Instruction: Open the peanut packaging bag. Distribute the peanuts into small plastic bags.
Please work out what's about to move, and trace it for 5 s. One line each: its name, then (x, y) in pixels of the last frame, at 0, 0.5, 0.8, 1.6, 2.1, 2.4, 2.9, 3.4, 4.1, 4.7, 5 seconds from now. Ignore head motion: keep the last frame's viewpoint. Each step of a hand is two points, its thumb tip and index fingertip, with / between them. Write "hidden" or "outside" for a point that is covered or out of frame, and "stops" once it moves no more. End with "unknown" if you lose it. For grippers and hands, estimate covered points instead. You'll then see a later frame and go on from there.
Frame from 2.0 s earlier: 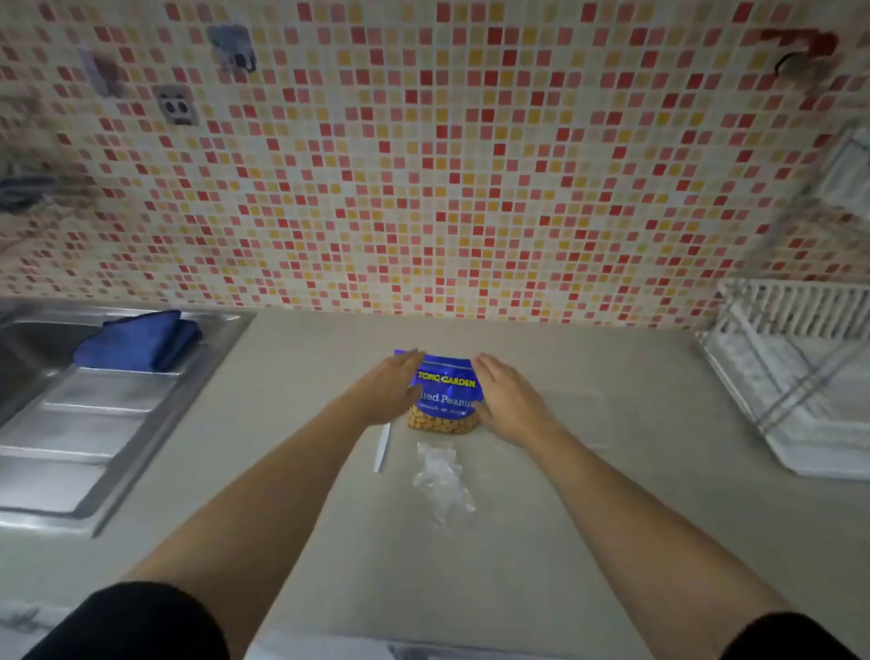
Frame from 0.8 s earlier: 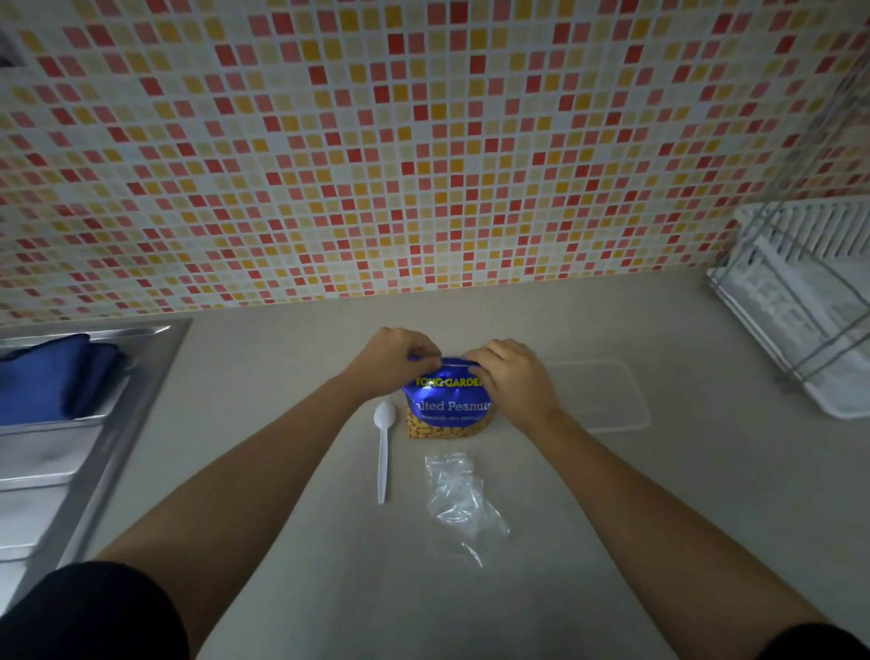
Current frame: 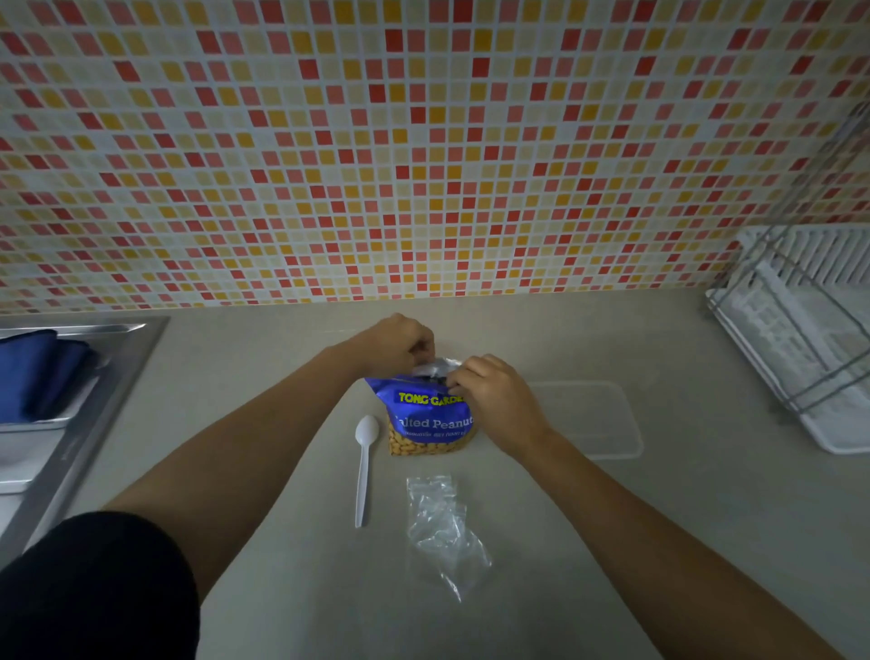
blue salted peanut pouch: (430, 414) (438, 408) (441, 409) (443, 419) (440, 419) (442, 419) stops
white plastic spoon: (363, 467) (363, 467) (363, 467) (367, 462) (350, 375) (400, 345) (416, 369) stops
small clear plastic bag: (449, 544) (449, 544) (449, 544) (449, 544) (449, 544) (449, 544) (449, 544) (450, 542) (453, 479) (450, 464) (466, 454)
left hand: (428, 355)/(423, 361) (421, 350)/(422, 349) (408, 382)/(418, 357) (369, 474)/(356, 474) (333, 397)/(340, 397) (380, 322)/(379, 318) (397, 343)/(377, 327) (427, 525)/(414, 520) (413, 454)/(413, 436) (419, 439)/(406, 392) (432, 441)/(418, 380)
right hand: (459, 391)/(457, 391) (466, 384)/(462, 377) (474, 397)/(470, 362) (473, 394)/(482, 355) (471, 397)/(480, 356) (474, 395)/(473, 361) (479, 403)/(490, 369) (463, 558)/(486, 550) (493, 464)/(501, 462) (467, 476)/(492, 404) (436, 492)/(453, 408)

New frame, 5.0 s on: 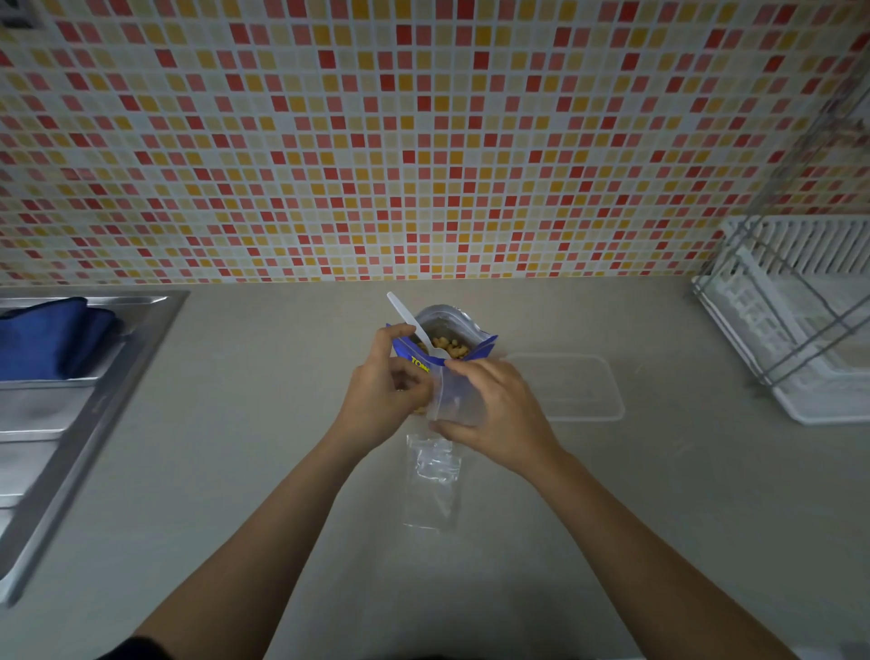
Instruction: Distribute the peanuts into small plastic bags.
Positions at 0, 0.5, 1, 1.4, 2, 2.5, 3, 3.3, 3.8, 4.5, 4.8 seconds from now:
white plastic spoon: (415, 324) (415, 324) (425, 332) (424, 333) (391, 293) (435, 256) (427, 321) (429, 326) (424, 333) (399, 287) (421, 260)
small clear plastic bag: (457, 395) (469, 381) (493, 353) (497, 347) (472, 325) (465, 302) (489, 328) (490, 328) (494, 328) (466, 319) (463, 304)
left hand: (427, 385)/(416, 332) (407, 333)/(396, 318) (415, 303)/(415, 326) (394, 311)/(399, 321) (348, 261)/(354, 266) (422, 211)/(419, 226) (415, 291)/(413, 309) (411, 295)/(416, 314) (389, 309)/(398, 320) (357, 254)/(364, 262) (406, 231)/(405, 240)
right hand: (430, 428)/(447, 359) (443, 401)/(456, 358) (460, 370)/(478, 338) (467, 358)/(486, 329) (450, 346)/(470, 309) (444, 310)/(464, 285) (467, 329)/(489, 309) (470, 336)/(488, 314) (475, 337)/(492, 316) (443, 331)/(466, 298) (440, 311)/(464, 287)

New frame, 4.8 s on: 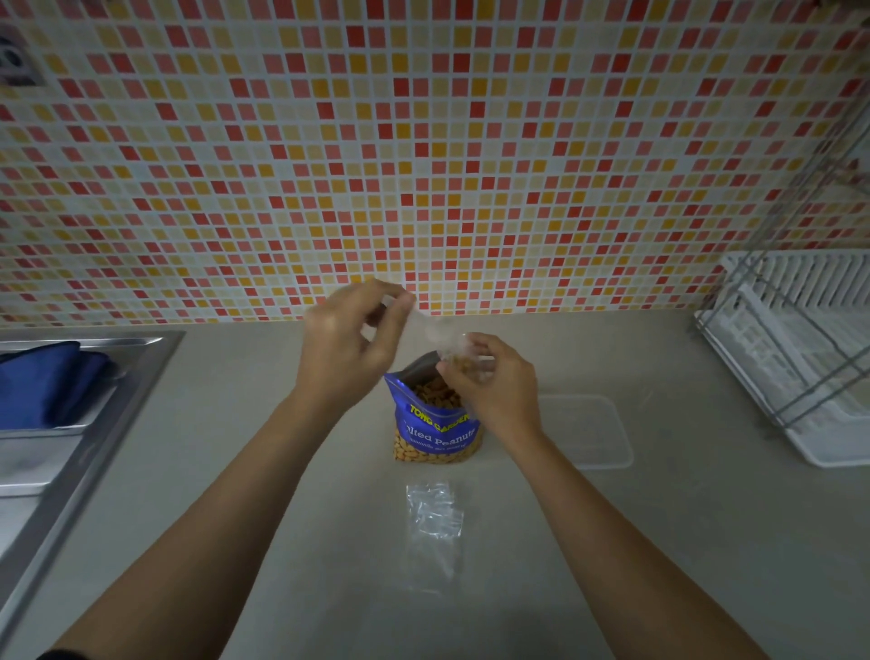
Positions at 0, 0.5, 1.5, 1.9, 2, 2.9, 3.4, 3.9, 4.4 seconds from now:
white plastic spoon: (421, 318) (413, 378) (413, 378) (413, 378) (413, 378) (413, 378) (413, 378) (413, 378) hidden
small clear plastic bag: (465, 358) (497, 404) (643, 540) (653, 535) (655, 538) (637, 520) stops
small clear plastic bag: hidden hidden hidden hidden hidden (436, 529) (433, 504) (448, 449) (458, 413)
left hand: (406, 290)/(404, 297) (395, 368)/(376, 346) (627, 551)/(634, 556) (634, 542)/(617, 535) (631, 537)/(612, 534) (425, 530)/(413, 495) (415, 489)/(420, 490) (419, 434)/(430, 416) (415, 394)/(411, 349)
right hand: (441, 362)/(466, 335) (482, 373)/(505, 377) (650, 550)/(650, 533) (663, 545)/(662, 531) (667, 538)/(668, 525) (448, 521)/(453, 516) (439, 515)/(453, 485) (462, 468)/(477, 433) (483, 446)/(488, 378)

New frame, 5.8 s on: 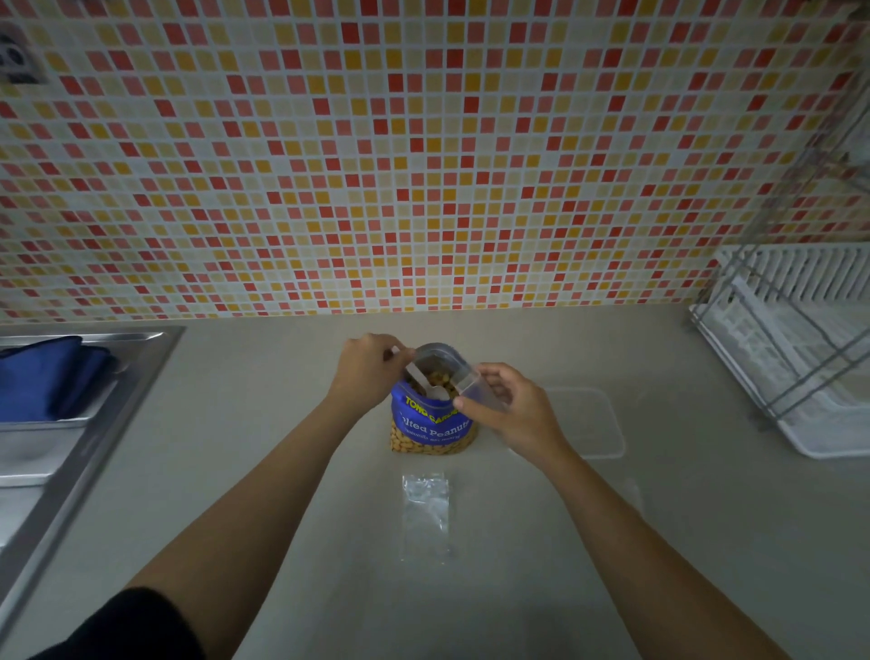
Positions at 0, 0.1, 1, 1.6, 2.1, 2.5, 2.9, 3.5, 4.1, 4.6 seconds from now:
white plastic spoon: (419, 376) (416, 377) (390, 335) (397, 318) (418, 363) (412, 369) (417, 370) (418, 369) (400, 365) (396, 323)
small clear plastic bag: (478, 391) (477, 389) (469, 373) (478, 361) (490, 380) (490, 382) (488, 381) (487, 382) (488, 384) (467, 367)
left hand: (412, 346)/(408, 359) (401, 346)/(404, 365) (344, 303)/(351, 311) (374, 276)/(377, 290) (408, 326)/(402, 345) (395, 338)/(391, 361) (398, 341)/(403, 363) (393, 339)/(402, 355) (357, 340)/(367, 352) (360, 281)/(368, 293)
right hand: (454, 404)/(470, 371) (454, 405)/(471, 372) (445, 386)/(463, 349) (451, 362)/(473, 338) (462, 383)/(482, 361) (462, 382)/(482, 361) (461, 388)/(479, 362) (459, 395)/(476, 368) (460, 397)/(476, 367) (440, 376)/(458, 343)

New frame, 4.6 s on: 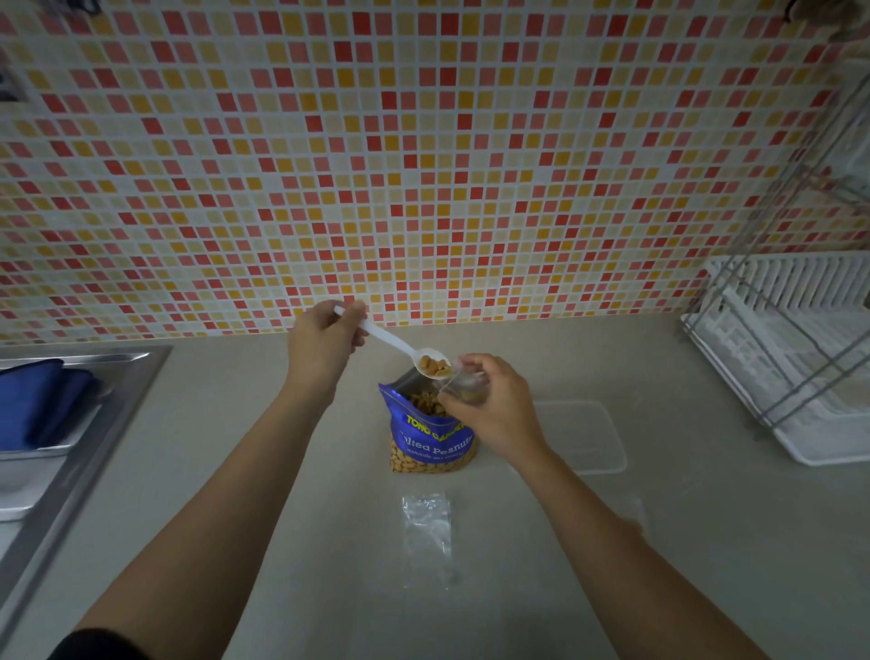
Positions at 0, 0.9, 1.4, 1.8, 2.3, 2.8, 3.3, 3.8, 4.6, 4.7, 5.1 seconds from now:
white plastic spoon: (393, 342) (401, 386) stops
small clear plastic bag: (465, 384) (498, 406) (545, 480) (554, 547) (592, 540) (596, 552) stops
small clear plastic bag: hidden hidden hidden hidden hidden hidden (440, 534) (436, 530) (435, 447) (438, 447) (436, 436)
left hand: (356, 301)/(364, 312) (405, 392)/(400, 371) (537, 503)/(547, 507) (550, 549)/(534, 545) (587, 557)/(579, 530) (467, 531)/(466, 512) (421, 537)/(417, 497) (414, 545)/(413, 507) (412, 435)/(429, 435) (414, 434)/(433, 431) (411, 422)/(425, 418)
right hand: (439, 395)/(457, 361) (480, 384)/(514, 382) (559, 461)/(558, 454) (618, 525)/(602, 511) (635, 544)/(620, 530) (528, 530)/(514, 508) (450, 521)/(453, 505) (439, 518)/(439, 516) (449, 468)/(457, 448) (447, 465)/(454, 445) (447, 454)/(450, 432)

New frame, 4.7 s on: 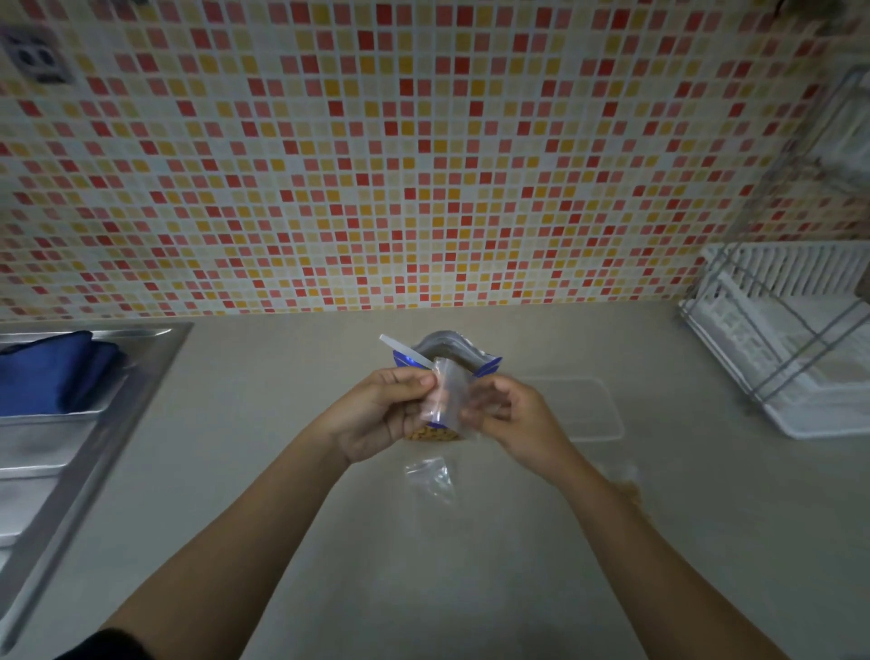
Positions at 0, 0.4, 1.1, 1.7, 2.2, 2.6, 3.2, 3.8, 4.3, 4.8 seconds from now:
white plastic spoon: (406, 350) (406, 350) hidden hidden hidden hidden (437, 344) (428, 358) (409, 350) (408, 320)
small clear plastic bag: (451, 397) (450, 388) (450, 373) (447, 367) (462, 357) (470, 356) (494, 358) (496, 359) (504, 361) (471, 349)
left hand: (431, 383)/(447, 382) (427, 374)/(440, 370) (415, 351)/(418, 322) (411, 343)/(398, 305) (436, 348)/(424, 310) (445, 333)/(436, 309) (426, 315)/(425, 322) (408, 328)/(416, 350) (372, 320)/(382, 333) (379, 278)/(388, 291)
right hand: (459, 416)/(466, 396) (459, 405)/(463, 384) (478, 388)/(487, 351) (491, 374)/(498, 318) (443, 374)/(460, 326) (449, 368)/(462, 332) (471, 369)/(480, 350) (475, 367)/(478, 349) (476, 369)/(493, 335) (449, 362)/(462, 332)

